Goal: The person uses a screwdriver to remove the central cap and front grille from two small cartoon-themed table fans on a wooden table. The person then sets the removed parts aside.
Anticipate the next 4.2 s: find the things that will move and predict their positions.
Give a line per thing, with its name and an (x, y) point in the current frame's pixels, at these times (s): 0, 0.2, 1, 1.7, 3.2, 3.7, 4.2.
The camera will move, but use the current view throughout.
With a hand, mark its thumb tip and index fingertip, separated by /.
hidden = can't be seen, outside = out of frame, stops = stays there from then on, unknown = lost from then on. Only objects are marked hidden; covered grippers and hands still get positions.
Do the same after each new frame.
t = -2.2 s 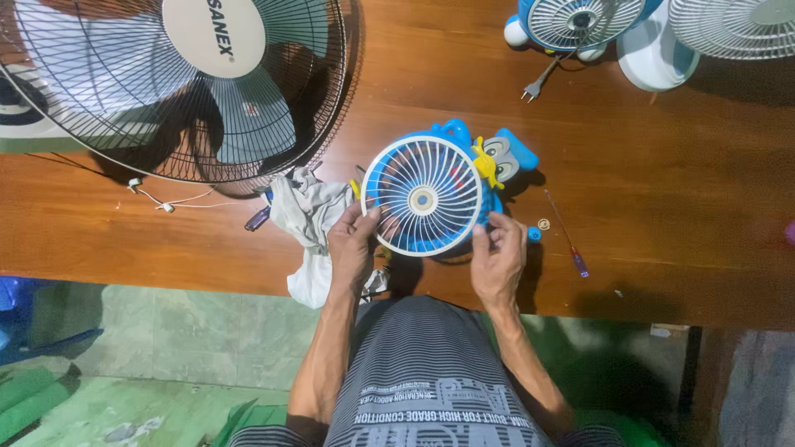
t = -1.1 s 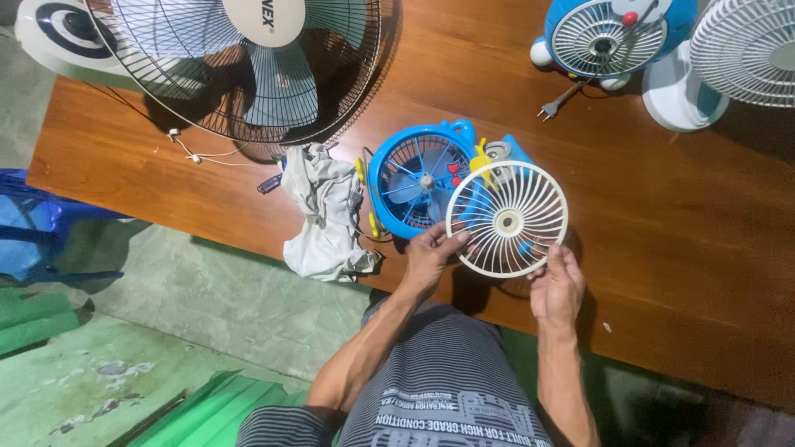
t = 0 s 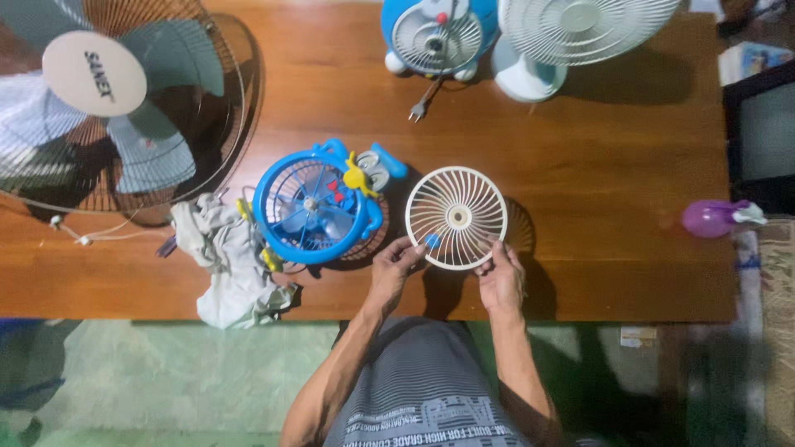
white round fan grille: (456, 217) (469, 220) (475, 209) (510, 203) stops
left hand: (420, 247)/(422, 240) (430, 245)/(433, 236) (437, 228)/(442, 223) (435, 228)/(436, 222) (414, 232)/(421, 230) (392, 241)/(394, 245) (293, 245)/(302, 250)
right hand: (499, 243)/(491, 239) (509, 251)/(500, 242) (496, 249)/(492, 242) (514, 230)/(507, 219) (474, 243)/(474, 232) (448, 231)/(445, 222) (382, 233)/(385, 225)

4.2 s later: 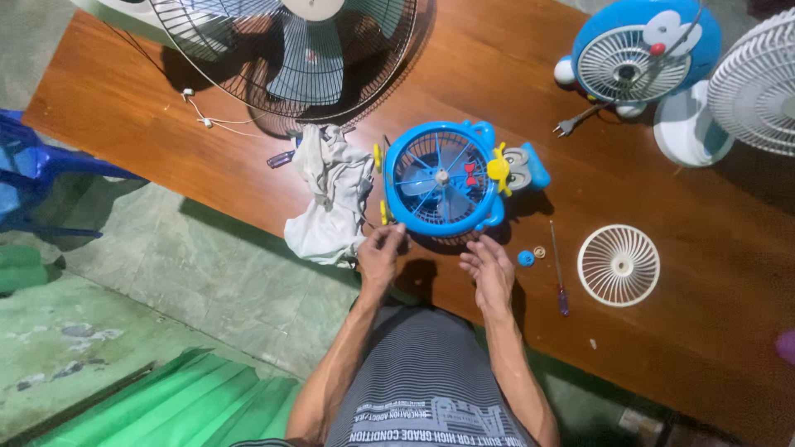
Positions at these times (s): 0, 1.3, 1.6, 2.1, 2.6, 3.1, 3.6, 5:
blue Donald Duck table fan: (440, 179) (427, 171) (441, 168) (485, 152) (516, 151) (510, 171) (506, 173) (498, 188)
grey fan power cord with plug: (371, 214) hidden hidden (396, 179) (403, 173) (405, 151) (411, 146) (411, 180)
left hand: (401, 228)/(404, 235) (391, 192)/(381, 202) (399, 196)/(391, 205) (407, 214)/(405, 221) (383, 160)/(386, 172) (406, 141)/(410, 141) (420, 158)/(427, 160) (400, 189)/(403, 186)
right hand: (480, 246)/(481, 237) (438, 220)/(440, 219) (447, 219)/(446, 216) (485, 202)/(480, 203) (529, 201)/(524, 198) (533, 212)/(529, 212) (533, 212)/(528, 213) (531, 231)/(542, 229)

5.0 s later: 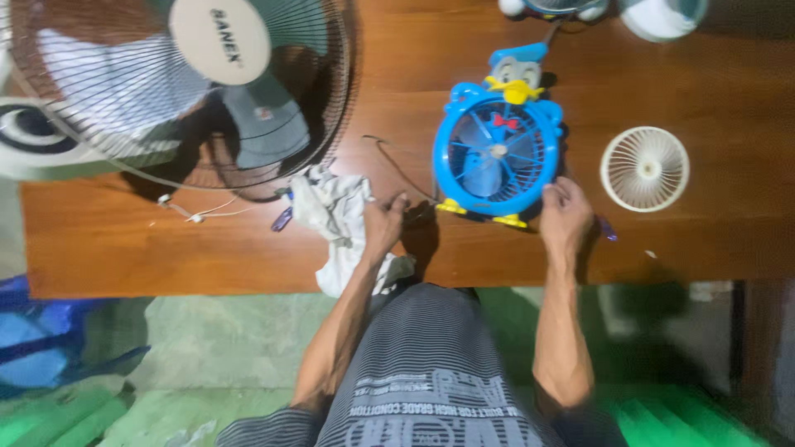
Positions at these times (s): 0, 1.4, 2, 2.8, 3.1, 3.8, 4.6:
blue Donald Duck table fan: (497, 155) (462, 158) stops
grey fan power cord with plug: (407, 184) (398, 193) (389, 191) (384, 193) (381, 192) (369, 189) (382, 198)
left hand: (401, 198)/(402, 193) (392, 227)/(391, 236) (390, 232)/(386, 234) (390, 224)/(384, 242) (390, 218)/(388, 234) (381, 203)/(384, 207) (365, 192)/(370, 196)
right hand: (549, 188)/(558, 179) (426, 248)/(427, 241) (430, 252)/(431, 243) (437, 254)/(436, 246) (439, 250)/(438, 241) (438, 235)/(438, 226) (437, 228)/(437, 219)

